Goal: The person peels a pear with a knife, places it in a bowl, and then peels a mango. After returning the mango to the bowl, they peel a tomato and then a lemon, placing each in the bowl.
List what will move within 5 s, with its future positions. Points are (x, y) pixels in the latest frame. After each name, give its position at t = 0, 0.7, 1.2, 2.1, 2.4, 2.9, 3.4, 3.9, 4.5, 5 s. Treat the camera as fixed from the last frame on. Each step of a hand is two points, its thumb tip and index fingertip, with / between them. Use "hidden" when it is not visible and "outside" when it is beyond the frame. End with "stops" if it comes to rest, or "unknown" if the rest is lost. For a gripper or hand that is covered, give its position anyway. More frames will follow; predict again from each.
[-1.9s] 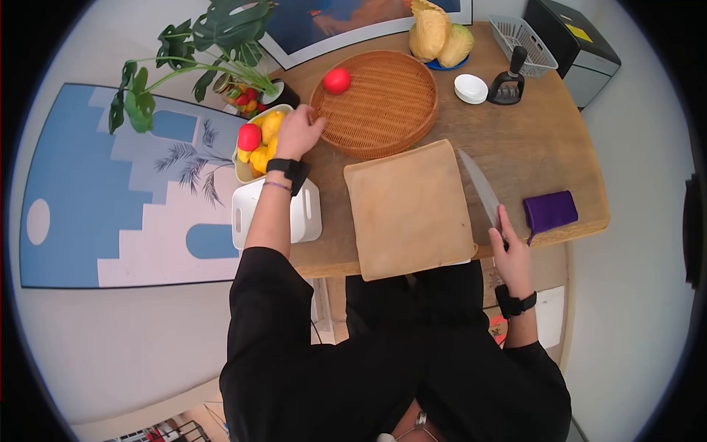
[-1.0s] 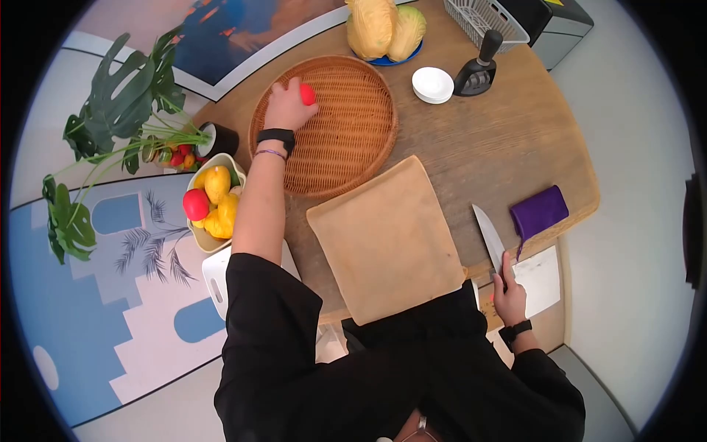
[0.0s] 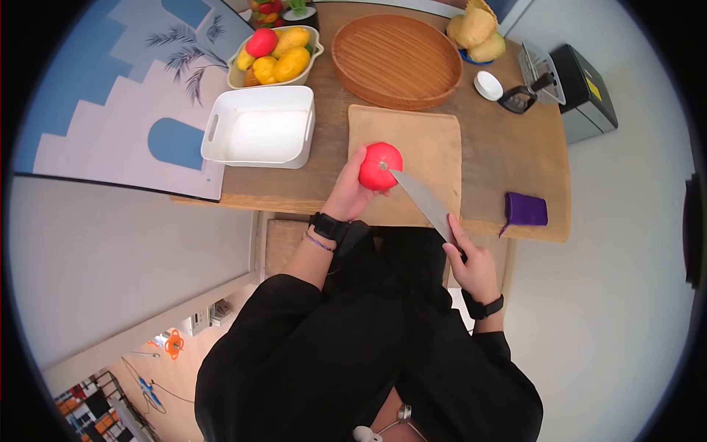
red tomato: (380, 166) (349, 170) (360, 168) (365, 163) (361, 167) (363, 163) (370, 152) (379, 162) (394, 190) (399, 196)
kitchen knife with black handle: (432, 212) (420, 201) (424, 196) (426, 195) (423, 197) (420, 194) (419, 193) (423, 189) (407, 179) (408, 179)
left hand: (363, 148)/(384, 148) (325, 152)/(356, 148) (338, 155)/(365, 144) (333, 153)/(374, 151) (334, 147)/(371, 154) (348, 174)/(375, 160) (363, 156)/(374, 138) (375, 159)/(373, 145) (406, 193)/(397, 160) (405, 192)/(406, 172)
right hand: (446, 245)/(453, 215) (437, 237)/(441, 204) (447, 231)/(447, 196) (447, 229)/(448, 195) (447, 233)/(449, 200) (439, 233)/(444, 199) (437, 229)/(445, 197) (444, 223)/(449, 189) (426, 219)/(434, 184) (427, 220)/(433, 185)

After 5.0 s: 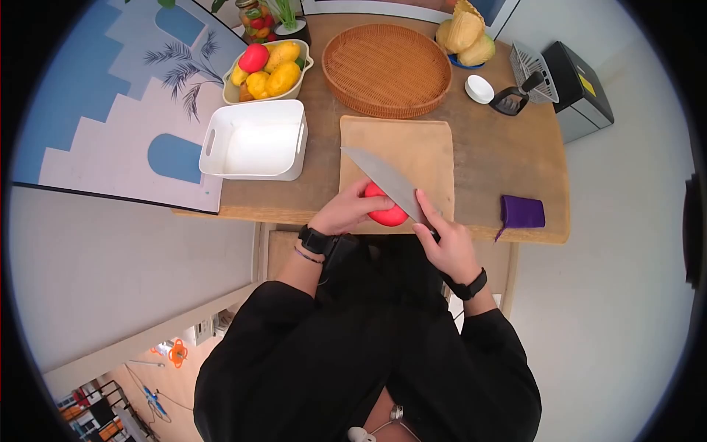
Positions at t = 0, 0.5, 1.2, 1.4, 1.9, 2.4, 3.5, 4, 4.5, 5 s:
left hand: (391, 200)/(394, 179) (397, 203)/(405, 186) (384, 192)/(396, 186) (386, 196)/(401, 188) (381, 190)/(398, 184) (386, 191)/(401, 185) (386, 200)/(400, 191) (386, 204)/(400, 190) (381, 183)/(394, 177) (385, 184)/(400, 178)

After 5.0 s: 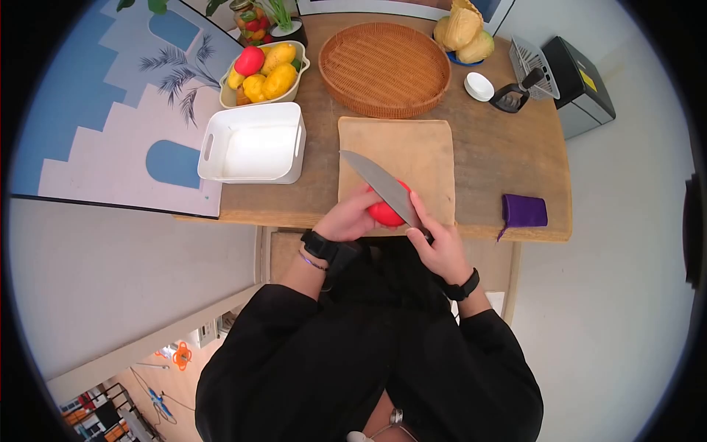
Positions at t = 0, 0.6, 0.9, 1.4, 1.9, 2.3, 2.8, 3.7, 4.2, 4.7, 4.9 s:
left hand: (384, 187)/(399, 180) (374, 182)/(396, 188) (372, 176)/(393, 179) (373, 183)/(393, 183) (373, 177)/(391, 178) (372, 179)/(394, 180) (373, 181)/(390, 179) (370, 179)/(392, 179) (368, 185)/(391, 187) (369, 176)/(389, 176) (367, 183)/(392, 184)

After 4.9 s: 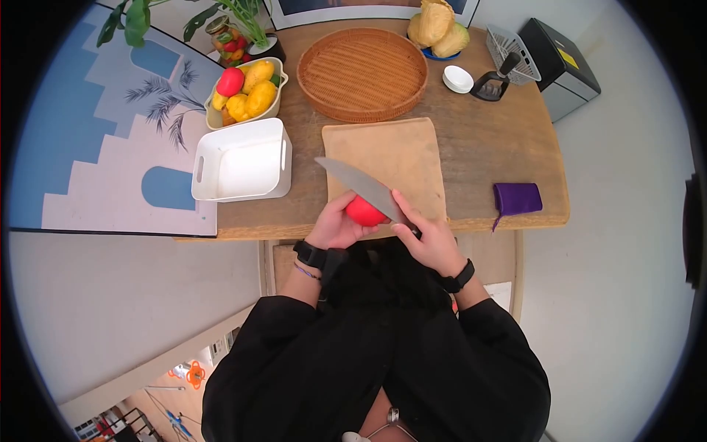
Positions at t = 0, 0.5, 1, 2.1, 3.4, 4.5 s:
red tomato: (367, 206) (369, 206) (363, 200) (371, 199) (358, 186) (367, 194)
left hand: (351, 188)/(376, 187) (354, 187)/(372, 184) (347, 181)/(369, 179) (352, 181)/(374, 183) (333, 174)/(364, 175) (346, 181)/(372, 177)

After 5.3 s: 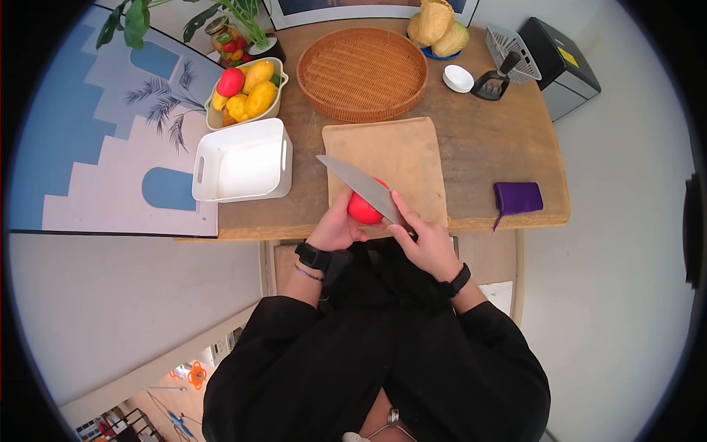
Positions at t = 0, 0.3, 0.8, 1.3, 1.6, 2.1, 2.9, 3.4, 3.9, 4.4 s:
red tomato: (369, 202) (376, 209) stops
left hand: (348, 184)/(377, 189) (373, 206)/(379, 191) (389, 240)/(387, 191) (389, 227)/(382, 185) (394, 233)/(387, 186) (388, 219)/(385, 189) (389, 213)/(389, 189) (389, 217)/(391, 206) (387, 214)/(388, 200) (390, 206)/(391, 191)

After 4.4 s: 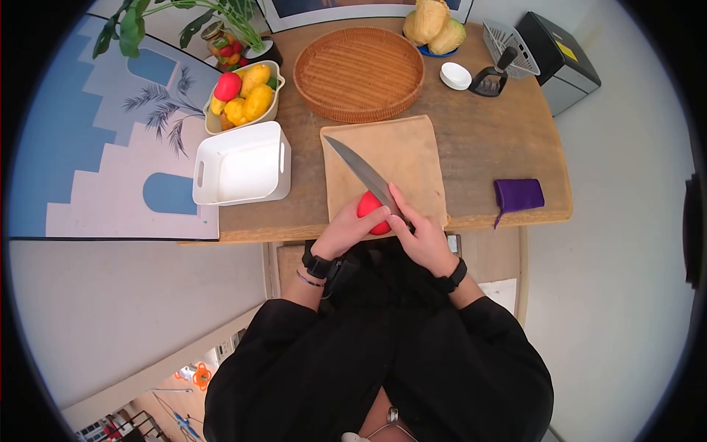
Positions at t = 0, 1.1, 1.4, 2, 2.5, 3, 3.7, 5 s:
left hand: (386, 206)/(388, 191) (382, 204)/(382, 188) (388, 215)/(385, 202) (385, 203)/(389, 191) (382, 210)/(378, 183) (384, 221)/(381, 197) (367, 192)/(389, 203) (360, 180)/(389, 193)

